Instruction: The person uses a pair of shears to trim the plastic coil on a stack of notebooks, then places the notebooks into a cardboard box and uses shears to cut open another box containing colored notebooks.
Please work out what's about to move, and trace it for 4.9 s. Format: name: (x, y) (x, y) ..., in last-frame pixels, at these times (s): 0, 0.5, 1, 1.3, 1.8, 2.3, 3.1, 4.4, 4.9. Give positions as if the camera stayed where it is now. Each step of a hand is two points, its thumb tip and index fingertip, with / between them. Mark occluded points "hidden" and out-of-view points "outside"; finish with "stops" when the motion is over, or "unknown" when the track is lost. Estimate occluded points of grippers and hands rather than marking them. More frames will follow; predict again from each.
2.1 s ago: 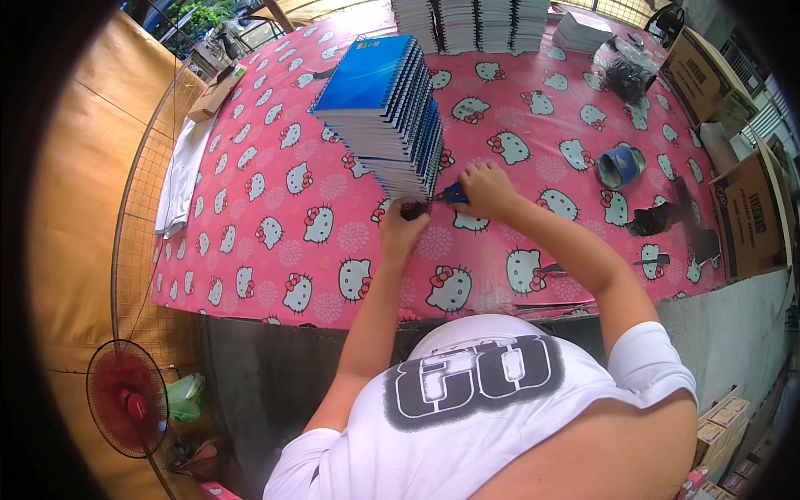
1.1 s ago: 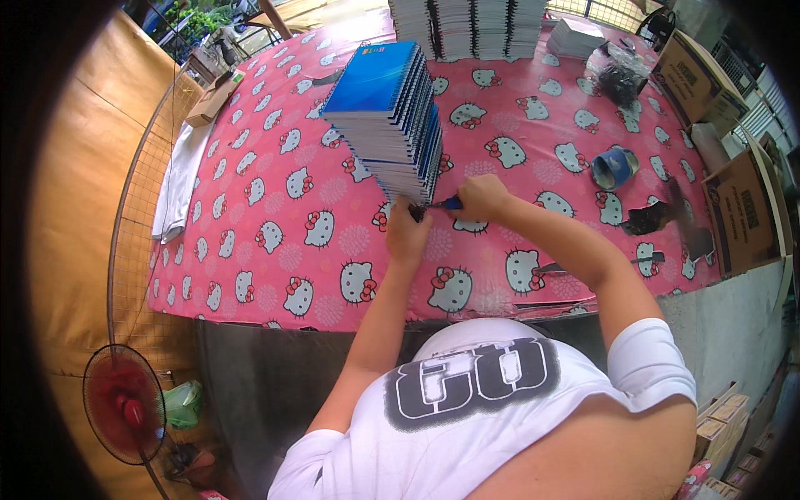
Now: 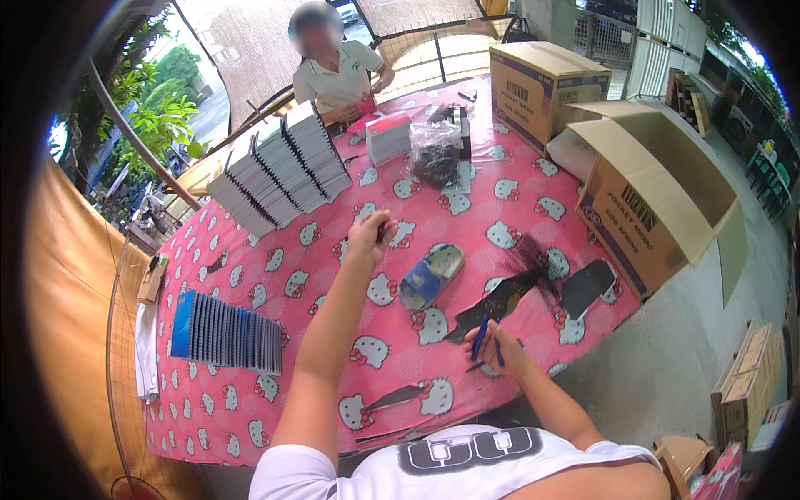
blue-handled shears: (485, 336) (470, 352) (474, 352) (477, 336) (407, 322) (239, 346) (234, 356) (242, 357) (238, 349)
left hand: (385, 211)/(382, 213) (405, 121)/(399, 114) (426, 135)/(411, 133) (431, 203)/(418, 196) (318, 335)/(317, 325) (190, 306)/(182, 278) (217, 323)/(222, 308) (221, 327)/(217, 327) (222, 331)/(215, 328)
right hand: (493, 319)/(471, 335) (473, 336)/(452, 353) (479, 337)/(455, 350) (492, 323)/(456, 339) (416, 303)/(395, 321) (236, 357)/(237, 335) (223, 341)/(234, 352) (234, 354)/(245, 354) (244, 359)/(234, 335)

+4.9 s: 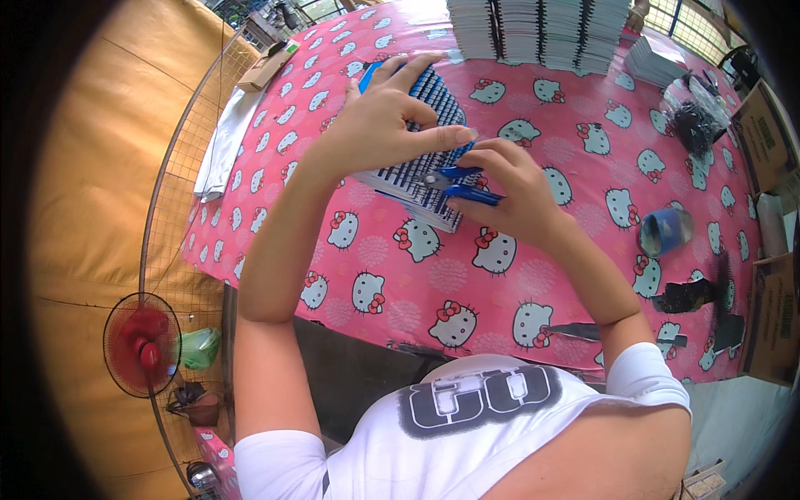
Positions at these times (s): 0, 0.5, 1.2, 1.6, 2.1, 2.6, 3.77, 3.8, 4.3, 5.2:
blue-handled shears: (459, 185) (442, 192) (457, 195) (464, 192) (454, 209) (462, 204) (457, 211) (458, 209) (458, 211) (465, 209)
left hand: (462, 148)/(421, 136) (457, 146)/(418, 134) (441, 149)/(443, 130) (432, 147)/(422, 153) (437, 158)/(429, 158) (432, 163)/(427, 160) (405, 182)/(436, 177) (410, 185)/(440, 179) (401, 188)/(424, 180) (415, 191)/(432, 183)
right hand: (458, 205)/(466, 163) (452, 204)/(453, 188) (456, 210)/(465, 173) (460, 210)/(471, 170) (453, 195)/(455, 199) (460, 227)/(468, 191) (455, 209)/(461, 209) (454, 211)/(458, 207) (459, 214)/(463, 208) (464, 228)/(469, 190)

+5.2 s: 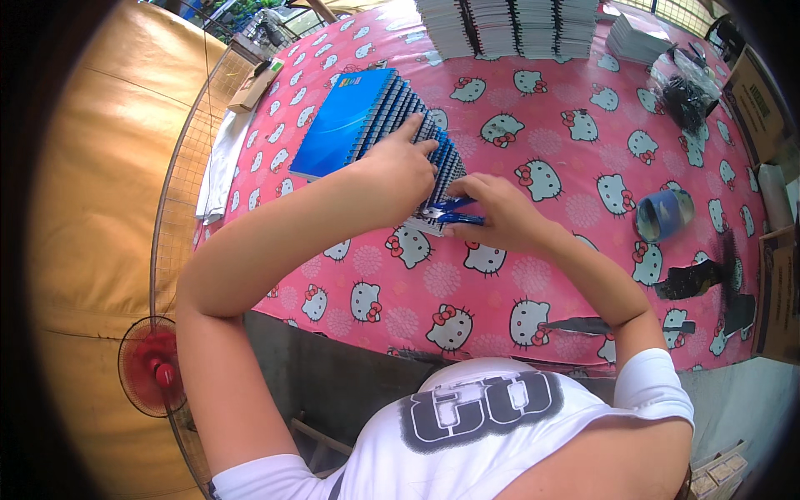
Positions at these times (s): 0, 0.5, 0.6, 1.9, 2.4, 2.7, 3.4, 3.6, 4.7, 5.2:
left hand: (398, 200)/(416, 189) (390, 196)/(410, 187) (399, 202)/(425, 190) (398, 204)/(424, 191) (401, 205)/(410, 200) (402, 208)/(410, 204) (417, 205)/(444, 196) (407, 205)/(428, 197) (408, 206)/(419, 197) (407, 209)/(418, 201)
right hand: (451, 232)/(452, 193) (449, 218)/(457, 211) (446, 215)/(455, 216) (448, 213)/(462, 223) (453, 230)/(457, 199) (457, 233)/(460, 207) (453, 231)/(461, 221) (465, 234)/(467, 203) (463, 227)/(460, 202) (461, 228)/(461, 204)

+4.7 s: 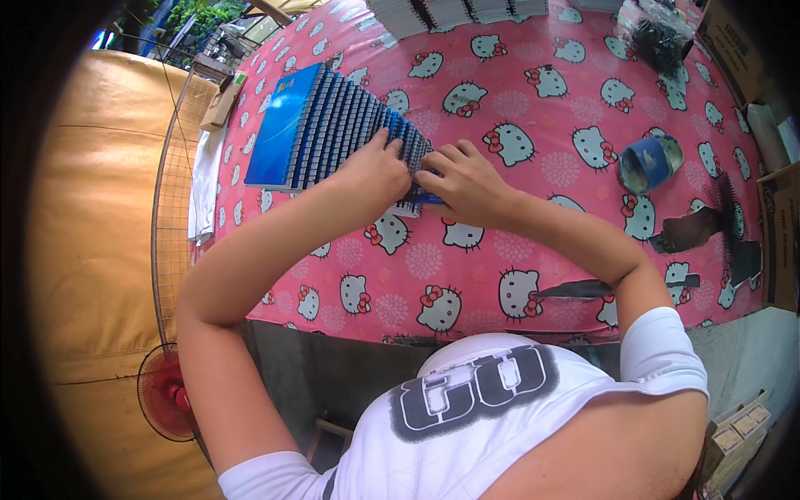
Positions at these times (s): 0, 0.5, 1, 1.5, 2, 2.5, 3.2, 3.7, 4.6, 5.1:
blue-handled shears: (426, 196) (424, 198) (428, 198) (433, 196) (434, 199) (432, 201) (431, 204) (438, 204) (439, 203) (440, 214)
left hand: (372, 195)/(383, 183) (371, 198)/(382, 188) (384, 199)/(411, 179) (375, 199)/(394, 186) (380, 197)/(398, 187) (387, 200)/(408, 188) (387, 204)/(401, 189) (390, 210)/(407, 185) (392, 199)/(410, 188) (394, 200)/(411, 188)
right hand: (433, 206)/(424, 181) (431, 208)/(425, 183) (426, 210)/(430, 193) (433, 209)/(431, 188) (439, 211)/(430, 183) (436, 219)/(437, 199) (440, 216)/(434, 189) (441, 221)/(444, 196) (443, 221)/(442, 190) (431, 210)/(442, 209)

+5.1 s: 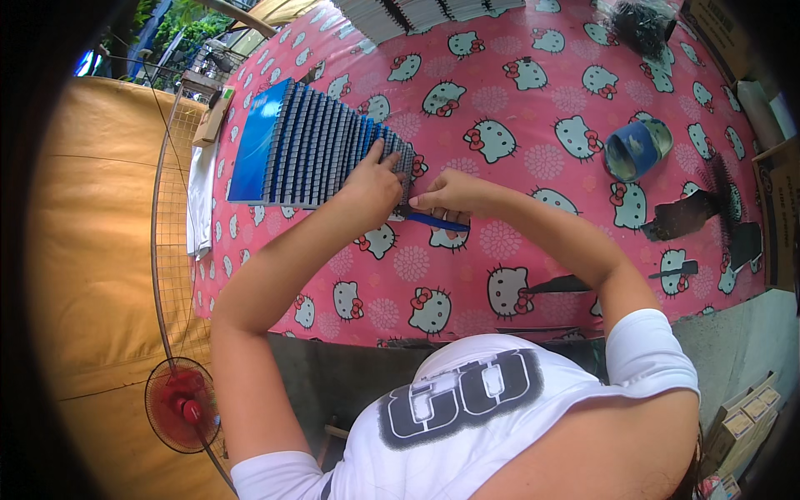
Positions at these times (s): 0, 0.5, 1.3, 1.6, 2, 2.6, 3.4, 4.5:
left hand: (378, 205)/(395, 192) (376, 208)/(395, 195) (382, 206)/(392, 193) (395, 211)/(411, 190) (387, 211)/(404, 192) (390, 211)/(397, 198) (390, 209)/(397, 195) (390, 216)/(404, 203)
right hand: (415, 213)/(428, 211) (426, 218)/(423, 192) (430, 219)/(427, 193) (425, 220)/(435, 213) (435, 220)/(431, 193) (438, 224)/(439, 196) (437, 220)/(433, 194) (425, 216)/(440, 210)

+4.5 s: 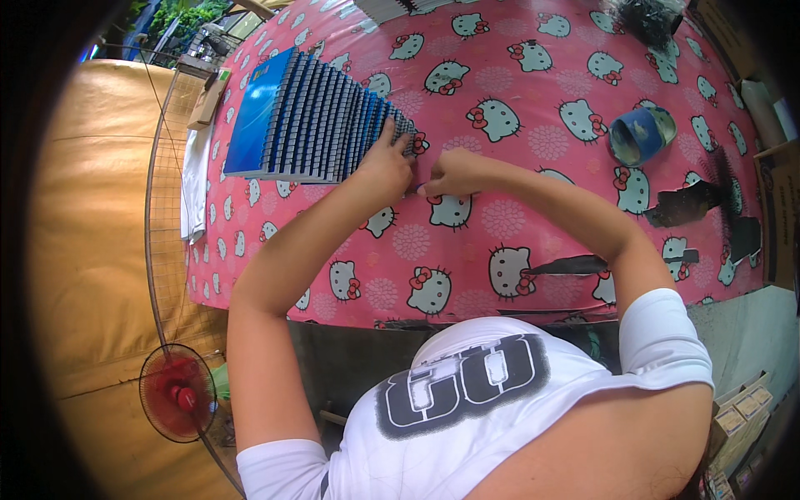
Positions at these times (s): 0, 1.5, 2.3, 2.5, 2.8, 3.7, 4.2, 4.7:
blue-handled shears: (420, 191) (466, 235) (456, 252) stops
stack of blue spiral notebooks: (312, 121) (312, 121) (330, 132) (339, 128) (348, 124) (342, 116) (350, 113) (335, 121)
left hand: (390, 193)/(405, 180) (338, 200)/(346, 191) (365, 179)/(383, 162) (377, 186)/(397, 166) (326, 154)/(342, 147) (371, 203)/(388, 195) (342, 193)/(360, 177) (326, 173)/(347, 132)
right hand: (427, 193)/(441, 189) (458, 223)/(465, 175) (407, 120)/(393, 145) (415, 114)/(407, 140) (449, 149)/(443, 165) (380, 99)/(381, 113) (421, 59)/(412, 91) (417, 62)/(415, 100)

